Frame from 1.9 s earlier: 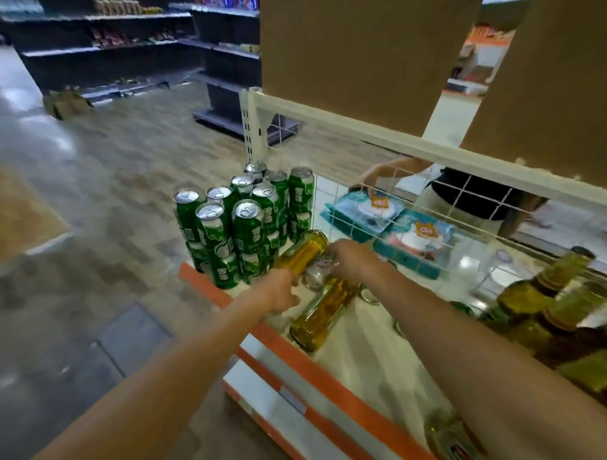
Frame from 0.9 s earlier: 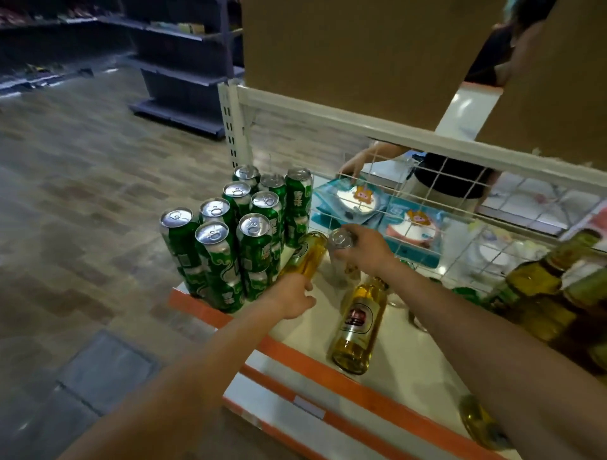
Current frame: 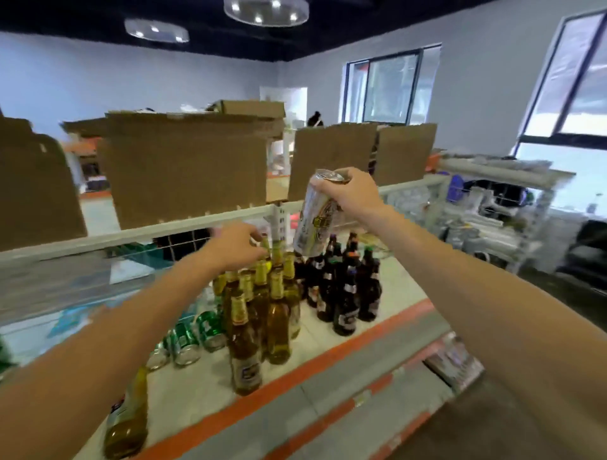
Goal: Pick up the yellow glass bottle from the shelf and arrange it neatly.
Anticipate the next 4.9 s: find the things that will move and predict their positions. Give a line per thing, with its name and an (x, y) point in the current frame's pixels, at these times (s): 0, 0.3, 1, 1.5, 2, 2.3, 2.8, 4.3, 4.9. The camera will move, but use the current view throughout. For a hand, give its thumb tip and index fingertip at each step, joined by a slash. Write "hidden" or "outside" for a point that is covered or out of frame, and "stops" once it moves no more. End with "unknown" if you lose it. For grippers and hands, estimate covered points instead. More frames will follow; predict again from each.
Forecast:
tall silver can: (318, 213) (476, 252) (526, 258) (451, 226) (443, 242) (446, 240) hidden hidden hidden
left hand: (268, 250)/(262, 242) (442, 260)/(429, 250) (537, 273)/(513, 260) (461, 235)/(445, 228) (450, 251)/(440, 242) (449, 252)/(440, 240) (441, 228)/(432, 221) (161, 453)/(119, 432) (113, 371)/(90, 362)
right hand: (311, 177)/(330, 176) (465, 221)/(480, 215) (517, 239)/(531, 231) (485, 230)/(488, 228) (482, 236)/(483, 235) (481, 242)/(478, 239) (462, 230)/(457, 226) (227, 385)/(217, 369) (152, 341)/(162, 337)

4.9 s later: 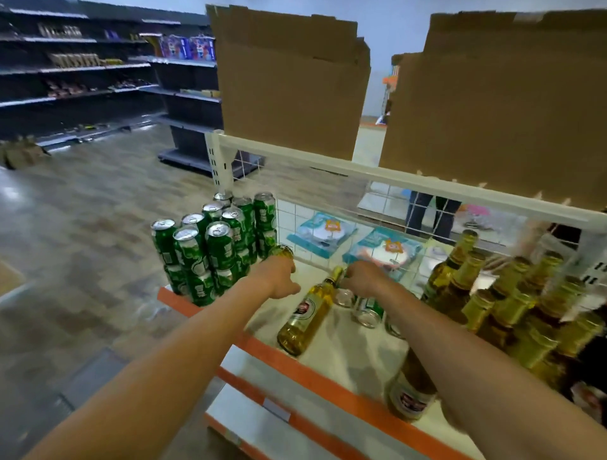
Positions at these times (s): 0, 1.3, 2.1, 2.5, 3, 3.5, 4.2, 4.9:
yellow glass bottle: (309, 314) (295, 302) (295, 294) (340, 317) (374, 341) (364, 323) stops
green can: (345, 294) (345, 294) (345, 294) (345, 294) (345, 294) (345, 294) (345, 294) (326, 281)
left hand: (300, 286)/(293, 266) (300, 307)/(287, 309) (295, 316)/(289, 305) (350, 366)/(337, 332) (376, 392)/(370, 351) (335, 327)/(343, 306) (325, 293)/(320, 287) (325, 297)/(323, 295)
right hand: (338, 283)/(348, 285) (309, 272)/(320, 275) (306, 263)/(317, 267) (332, 290)/(352, 279) (370, 320)/(397, 319) (370, 262)/(400, 235) (344, 266)/(356, 266) (316, 273)/(335, 272)

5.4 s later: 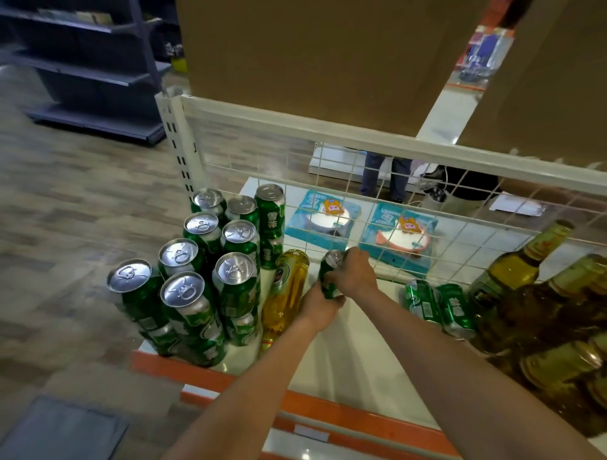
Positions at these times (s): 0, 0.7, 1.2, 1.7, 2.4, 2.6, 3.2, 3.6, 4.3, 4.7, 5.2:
green can: (332, 274) (333, 262) stops
green can: (422, 304) (422, 304) (406, 311) (335, 294) (336, 286) stops
green can: (455, 310) (455, 310) (455, 310) (455, 310) (449, 297) (444, 297) (415, 307) (399, 322) (335, 322) stops
left hand: (342, 302)/(333, 287) (384, 319)/(365, 313) (371, 331)/(357, 321) (347, 316)/(329, 297) (347, 308)/(323, 292) (345, 318)/(323, 298) (360, 337)/(340, 311) (371, 343)/(353, 312) (338, 354)/(332, 337) (303, 348)/(301, 340) (235, 389)/(240, 371)
right hand: (325, 275)/(346, 258) (396, 282)/(409, 277) (393, 296)/(407, 299) (328, 301)/(348, 277) (441, 321)/(450, 316) (440, 315)/(461, 300) (408, 320)/(438, 295) (391, 331)/(418, 310) (323, 324)/(348, 294) (313, 287)/(317, 280) (253, 351)/(270, 348)

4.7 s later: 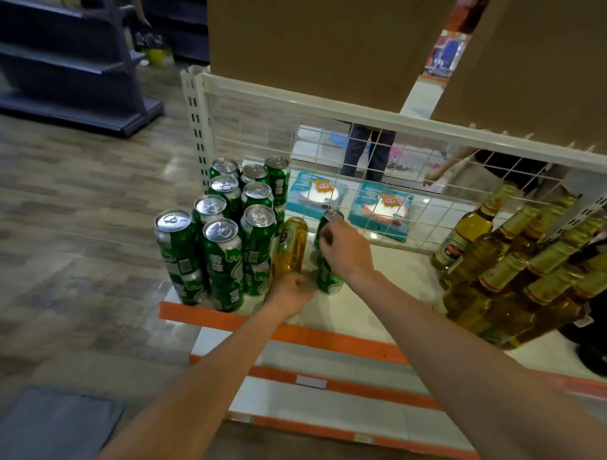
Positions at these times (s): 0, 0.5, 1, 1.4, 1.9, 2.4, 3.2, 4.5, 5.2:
yellow glass bottle: (289, 251) (287, 257) (306, 272) (306, 266) (374, 273) (443, 259) stops
green can: (333, 244) (333, 244) (333, 244) (333, 244) (333, 244) (333, 244) (333, 244) (331, 248) (312, 269)
green can: (330, 274) (330, 274) (330, 274) (330, 274) (330, 274) (330, 274) (340, 260) (287, 238) (286, 226)
left hand: (312, 289)/(308, 285) (257, 323)/(259, 312) (292, 302)/(289, 280) (301, 293)/(282, 258) (378, 315)/(366, 285) (436, 286)/(420, 267) (356, 255)/(357, 238) (294, 224)/(289, 219) (332, 256)/(317, 249)
right hand: (320, 234)/(323, 230) (268, 296)/(280, 295) (320, 309)/(332, 304) (338, 266)/(352, 265) (387, 247)/(400, 236) (465, 229)/(472, 224) (384, 216)/(393, 213) (331, 249)/(339, 232) (317, 266)/(328, 245)

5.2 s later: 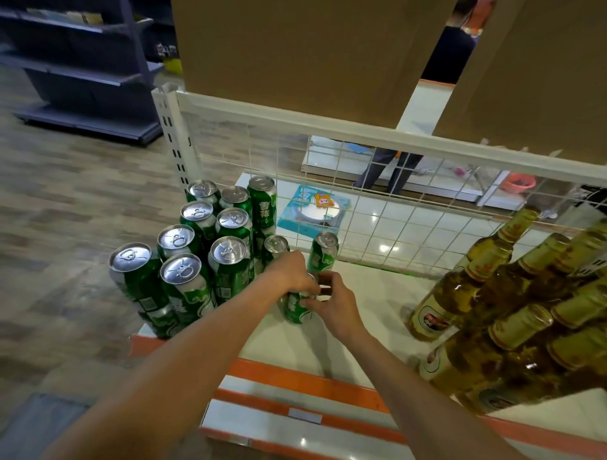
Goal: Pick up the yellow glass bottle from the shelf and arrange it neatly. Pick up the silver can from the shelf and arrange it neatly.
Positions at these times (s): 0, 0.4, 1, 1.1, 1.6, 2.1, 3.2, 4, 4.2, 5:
green can: (322, 253) (322, 253) (317, 272) (312, 283) (297, 304) (299, 329) hidden hidden hidden hidden
green can: (300, 302) (277, 287) (273, 280) (272, 279) (269, 273) (269, 273) hidden hidden hidden hidden
left hand: (319, 291)/(302, 282) (283, 268)/(282, 255) (305, 264)/(310, 248) (305, 279)/(318, 256) (303, 286)/(308, 279) (329, 322)/(340, 292) outside outside outside outside
right hand: (303, 301)/(317, 275) (326, 268)/(342, 251) (308, 281)/(321, 258) (302, 292)/(317, 264) (317, 346)/(331, 321) (354, 359)/(364, 335) outside outside outside outside

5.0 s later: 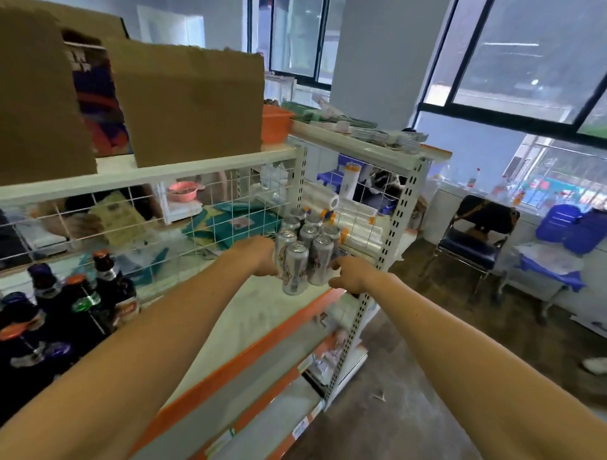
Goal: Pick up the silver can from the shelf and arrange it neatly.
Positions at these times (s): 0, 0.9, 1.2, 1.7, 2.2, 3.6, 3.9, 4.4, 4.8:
tall silver can: (285, 249) (285, 249) (285, 249) (282, 248) (279, 246) (282, 261) stops
tall silver can: (295, 267) (295, 267) (294, 267) (292, 269) (293, 270) (240, 260) (244, 256) (244, 246) (243, 245)
left hand: (282, 272)/(273, 253) (287, 274)/(280, 260) (295, 264)/(294, 246) (296, 268)/(289, 246) (296, 267)/(292, 241) (255, 241)/(235, 238) (248, 245)/(246, 233) (244, 231)/(248, 226) (238, 229)/(246, 229)
right hand: (329, 282)/(336, 269) (307, 255)/(296, 242) (298, 257)/(295, 245) (296, 258)/(300, 245) (295, 259)/(303, 251) (283, 237)/(280, 233) stops

